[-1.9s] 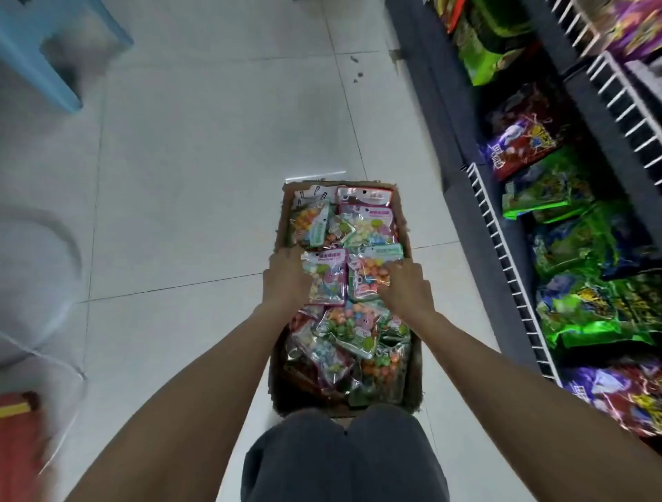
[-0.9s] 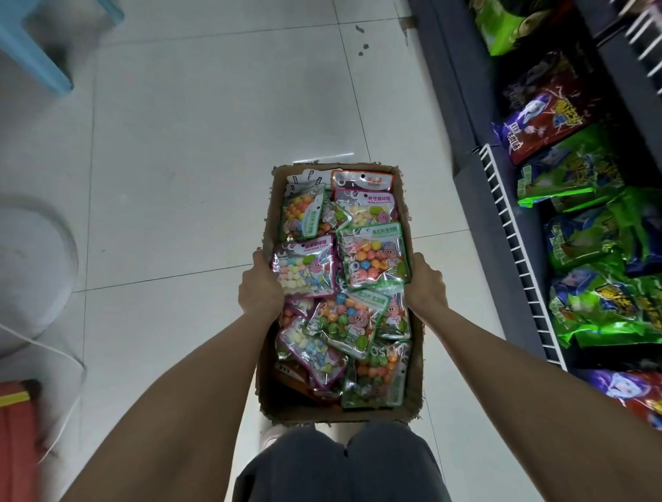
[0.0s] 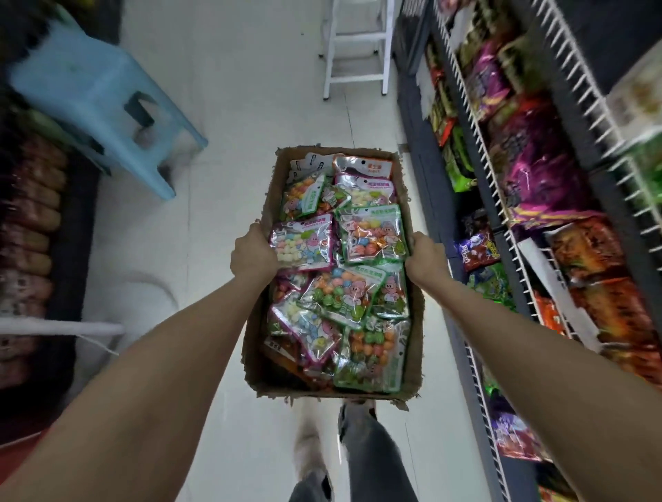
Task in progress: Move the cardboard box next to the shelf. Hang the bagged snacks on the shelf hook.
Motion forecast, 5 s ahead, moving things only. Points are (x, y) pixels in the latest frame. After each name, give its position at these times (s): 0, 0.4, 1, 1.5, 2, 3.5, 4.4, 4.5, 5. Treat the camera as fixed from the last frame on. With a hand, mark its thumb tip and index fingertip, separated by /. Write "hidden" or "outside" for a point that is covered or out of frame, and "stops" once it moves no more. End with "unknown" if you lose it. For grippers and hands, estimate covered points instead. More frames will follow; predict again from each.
cardboard box of snacks: (335, 273) (349, 85) outside outside outside outside outside outside outside
green-edged bag of green and orange candy: (342, 294) (342, 294) (342, 294) (342, 294) (342, 294) (342, 294) outside outside outside
left hand: (276, 241)/(264, 236) (266, 37)/(255, 35) outside outside outside outside outside outside outside
right hand: (420, 258)/(410, 253) (440, 47)/(430, 44) outside outside outside outside outside outside outside

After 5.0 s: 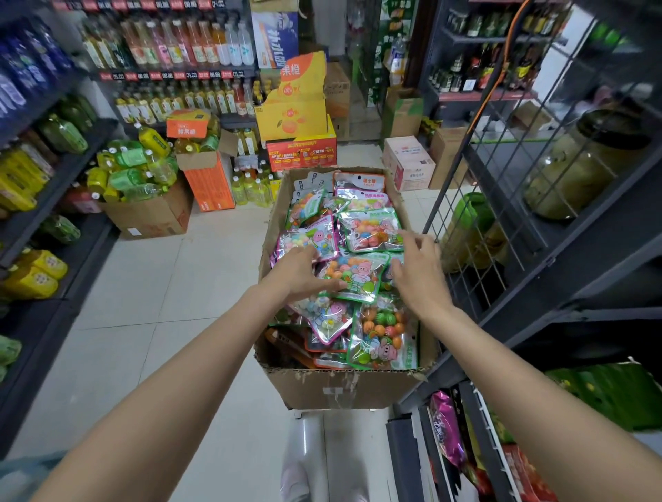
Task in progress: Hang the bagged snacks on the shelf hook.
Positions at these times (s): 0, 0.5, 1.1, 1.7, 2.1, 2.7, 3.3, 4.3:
green-edged bag of green and orange candy: (352, 276) (356, 271) (354, 257) (310, 253) (323, 241) outside hidden hidden
green-edged bag of pink and orange candy: (370, 230) (370, 230) (371, 224) (362, 239) (375, 228) outside hidden hidden
left hand: (346, 282)/(318, 258) (339, 246)/(314, 235) (361, 232)/(332, 249) (307, 234)/(302, 228) (301, 223)/(296, 216) outside unknown
right hand: (395, 257)/(400, 227) (359, 258)/(366, 239) (371, 226)/(372, 207) (359, 244)/(379, 216) (360, 249)/(368, 225) unknown

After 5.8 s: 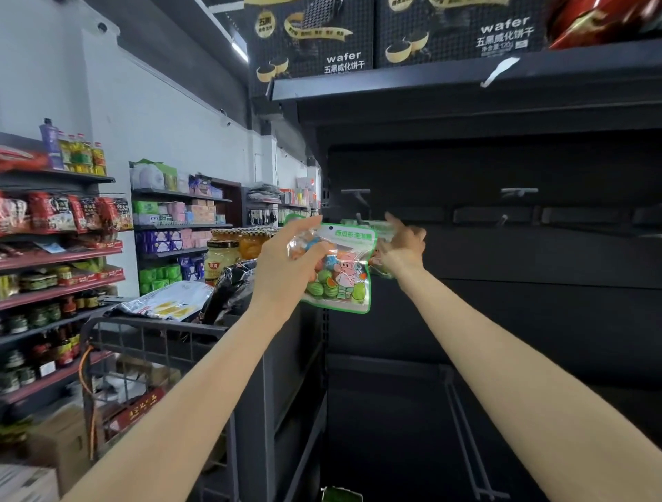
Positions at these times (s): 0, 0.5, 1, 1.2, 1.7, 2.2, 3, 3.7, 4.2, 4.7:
green-edged bag of green and orange candy: (335, 266) (365, 250) (365, 255) (365, 255) (362, 257) (366, 248) stops
left hand: (327, 243)/(325, 217) (355, 227)/(348, 203) (360, 232)/(355, 207) (355, 231)/(352, 206) (357, 235)/(352, 213) (356, 242)/(358, 227) (326, 260)/(330, 252) outside outside outside
right hand: (380, 239)/(387, 215) (374, 227)/(371, 200) (382, 235)/(379, 207) (376, 232)/(377, 204) (367, 244)/(379, 213) (374, 257)/(377, 217) (356, 256)/(349, 245) outside outside outside

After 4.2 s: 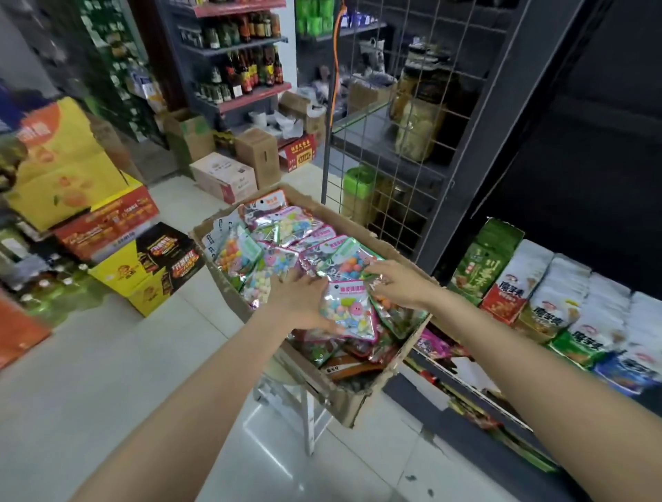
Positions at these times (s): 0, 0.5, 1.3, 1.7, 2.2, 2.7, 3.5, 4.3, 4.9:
green-edged bag of mostly orange candy: (395, 305) (398, 279) (598, 144) outside outside outside outside outside hidden
pink-edged bag of pastel candy: (344, 309) (349, 291) (479, 175) (619, 89) outside outside outside outside outside
left hand: (343, 330)/(327, 276) (340, 267)/(328, 274) (563, 72)/(541, 119) outside outside outside outside outside outside
right hand: (375, 288)/(360, 271) (397, 263)/(396, 247) (610, 107)/(624, 123) outside outside outside outside outside outside

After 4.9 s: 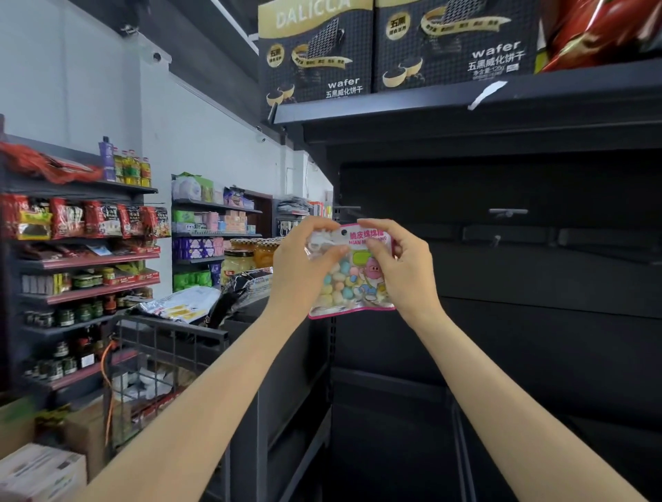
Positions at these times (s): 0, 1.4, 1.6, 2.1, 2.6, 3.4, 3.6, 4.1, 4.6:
pink-edged bag of pastel candy: (351, 272) (373, 263) (372, 262) (363, 264) stops
green-edged bag of pink and blue candy: outside outside outside outside outside outside outside outside (200, 440)
pink-edged bag of pastel candy: hidden hidden hidden hidden hidden outside outside outside (114, 489)
left hand: (348, 244)/(340, 226) (364, 271)/(353, 233) (357, 262)/(354, 229) (304, 323)/(313, 317) outside outside outside outside (125, 416)/(130, 403)
right hand: (372, 236)/(361, 219) (385, 262)/(387, 232) (385, 267)/(385, 232) (331, 312)/(320, 306) outside outside outside outside (195, 448)/(222, 371)

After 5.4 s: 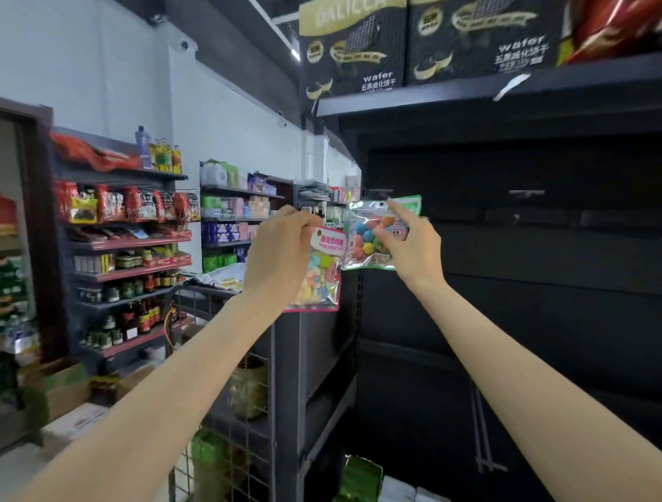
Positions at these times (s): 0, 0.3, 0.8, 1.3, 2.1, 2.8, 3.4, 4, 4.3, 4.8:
green-edged bag of pink and blue candy: (379, 234) (388, 239) (388, 242) (395, 243) hidden hidden hidden hidden hidden hidden
pink-edged bag of pastel candy: (317, 270) (328, 266) (332, 263) (337, 260) (385, 251) (392, 249) (397, 243) (402, 241) (402, 241) hidden
left hand: (306, 221)/(319, 216) (318, 218)/(331, 213) (318, 219)/(331, 212) (324, 217)/(336, 211) (371, 209)/(381, 203) (377, 240)/(371, 210) (389, 249)/(380, 220) (353, 244)/(359, 241) (249, 327)/(257, 333) outside
right hand: (376, 226)/(391, 194) (385, 230)/(400, 196) (383, 234)/(396, 198) (403, 254)/(402, 214) (404, 222)/(400, 201) (406, 225)/(402, 203) (408, 253)/(409, 211) (378, 253)/(369, 239) (274, 336)/(258, 331) outside

